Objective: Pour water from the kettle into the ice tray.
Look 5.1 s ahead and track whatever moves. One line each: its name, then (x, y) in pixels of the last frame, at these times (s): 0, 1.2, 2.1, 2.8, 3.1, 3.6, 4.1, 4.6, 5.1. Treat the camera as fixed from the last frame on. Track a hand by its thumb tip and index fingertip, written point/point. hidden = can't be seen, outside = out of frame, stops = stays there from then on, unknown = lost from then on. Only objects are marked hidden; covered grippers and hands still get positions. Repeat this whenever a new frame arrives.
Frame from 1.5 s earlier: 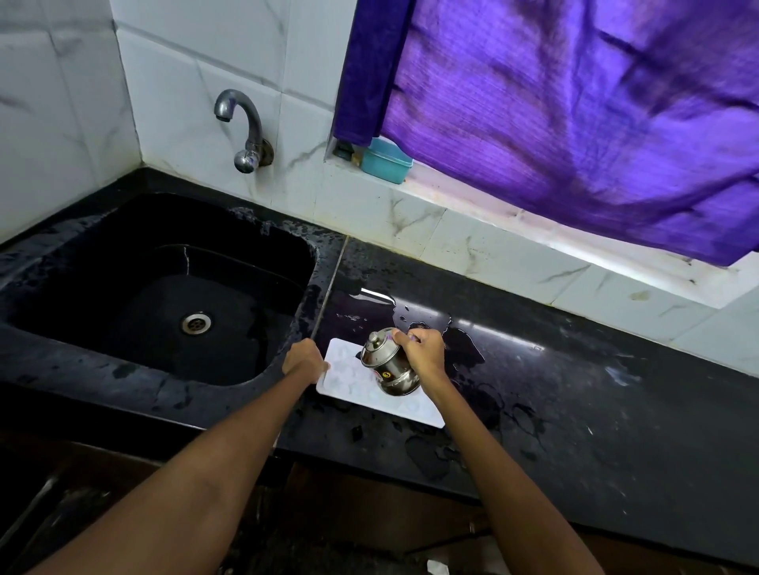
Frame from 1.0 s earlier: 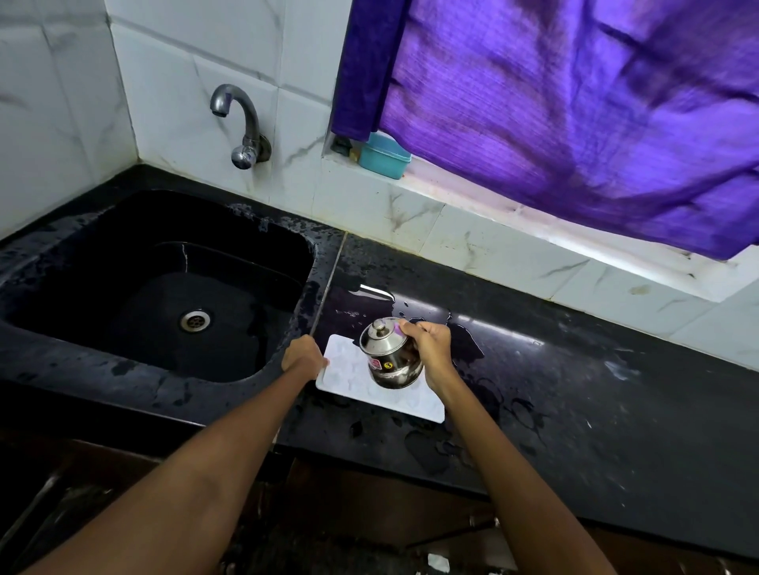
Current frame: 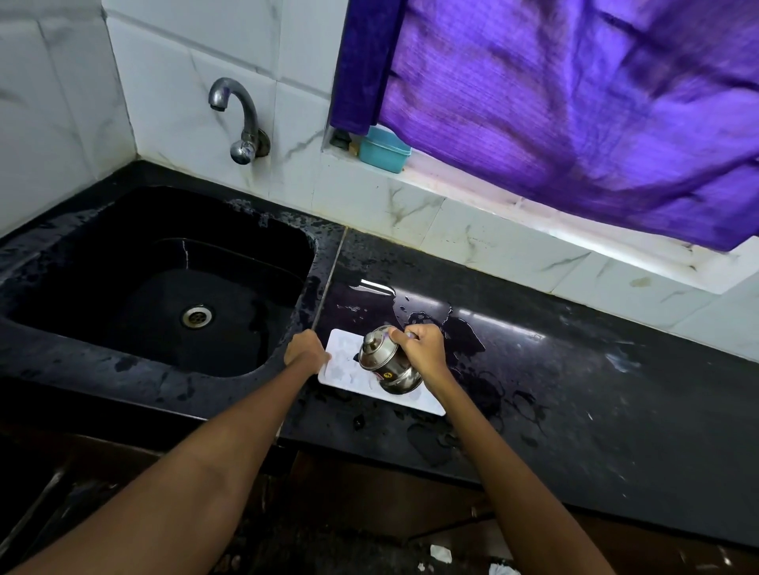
small steel kettle: (390, 362) (407, 375) (412, 370) (424, 376) (427, 371) (425, 382) (443, 373) (450, 382) (447, 388)
right hand: (389, 332)/(418, 344) (407, 346)/(433, 360) (418, 344)/(441, 359) (427, 349)/(454, 363) (429, 344)/(454, 358) (425, 356)/(455, 370) (447, 347)/(471, 362) (452, 357)/(479, 372) (450, 362)/(477, 378)

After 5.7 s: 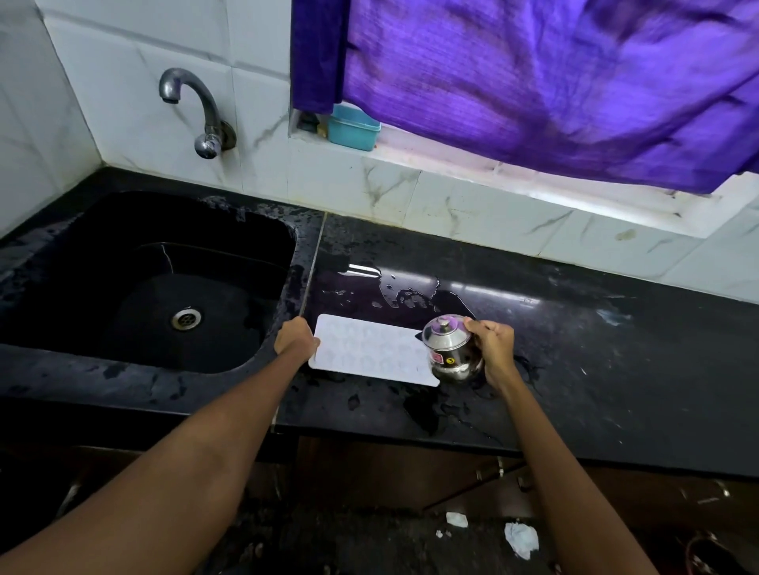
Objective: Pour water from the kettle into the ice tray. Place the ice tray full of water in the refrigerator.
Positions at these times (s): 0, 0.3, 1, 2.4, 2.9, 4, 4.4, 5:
small steel kettle: (452, 350) (451, 361) (453, 357) (465, 369) (469, 364) (471, 350) stops
left hand: (315, 341)/(304, 337) (314, 341)/(305, 337) (313, 341)/(304, 337) (312, 342)/(306, 339) (313, 342)/(305, 339) (313, 341)/(306, 340) (316, 343)/(318, 350) (318, 345)/(313, 345)
right hand: (461, 324)/(469, 341) (454, 337)/(478, 352) (457, 335)/(482, 347) (468, 344)/(491, 358) (472, 341)/(497, 355) (489, 357)/(482, 363) (467, 346)/(462, 352) (437, 371)/(431, 381)

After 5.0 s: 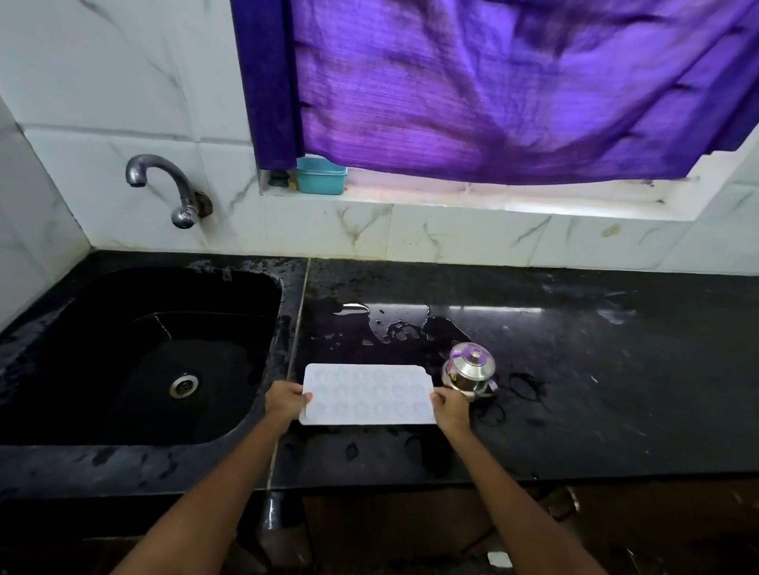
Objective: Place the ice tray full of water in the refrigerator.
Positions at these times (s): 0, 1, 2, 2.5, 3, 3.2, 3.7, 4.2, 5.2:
white ice tray: (369, 395) (428, 469) outside outside hidden hidden hidden hidden hidden
left hand: (309, 396)/(305, 396) (364, 432)/(367, 434) outside outside outside unknown
right hand: (436, 403)/(431, 415) (507, 532)/(501, 520) outside outside unknown

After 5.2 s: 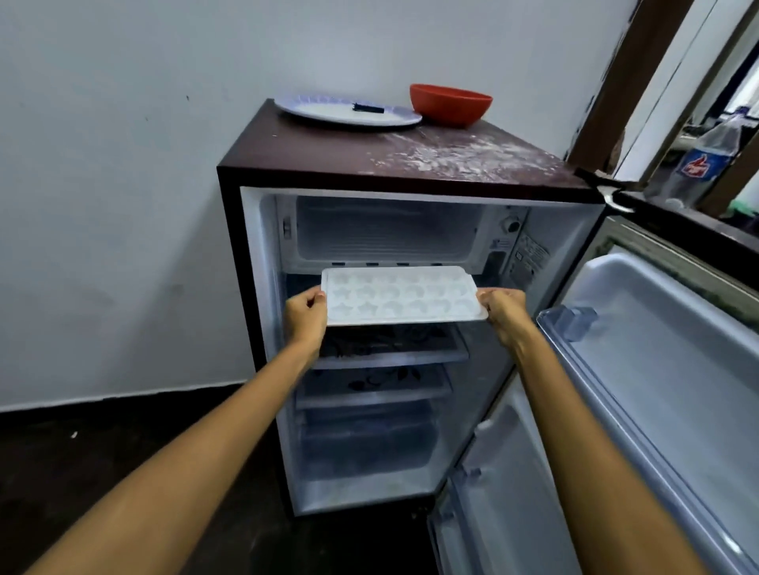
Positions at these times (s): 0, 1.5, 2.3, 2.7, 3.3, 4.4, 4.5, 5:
white ice tray: (402, 295) (388, 239) (385, 256) (385, 256) (385, 256) (385, 256) hidden hidden
maroon refrigerator door: (640, 439) (640, 439) (640, 439) (640, 439) (672, 565) (450, 470) (440, 446) (423, 352)
left hand: (318, 294)/(324, 286) (324, 241)/(323, 229) (404, 444)/(411, 388) outside outside outside outside (246, 450)/(223, 363)
right hand: (482, 310)/(467, 301) (446, 236)/(443, 235) (484, 409)/(484, 390) outside outside outside outside (250, 393)/(288, 377)

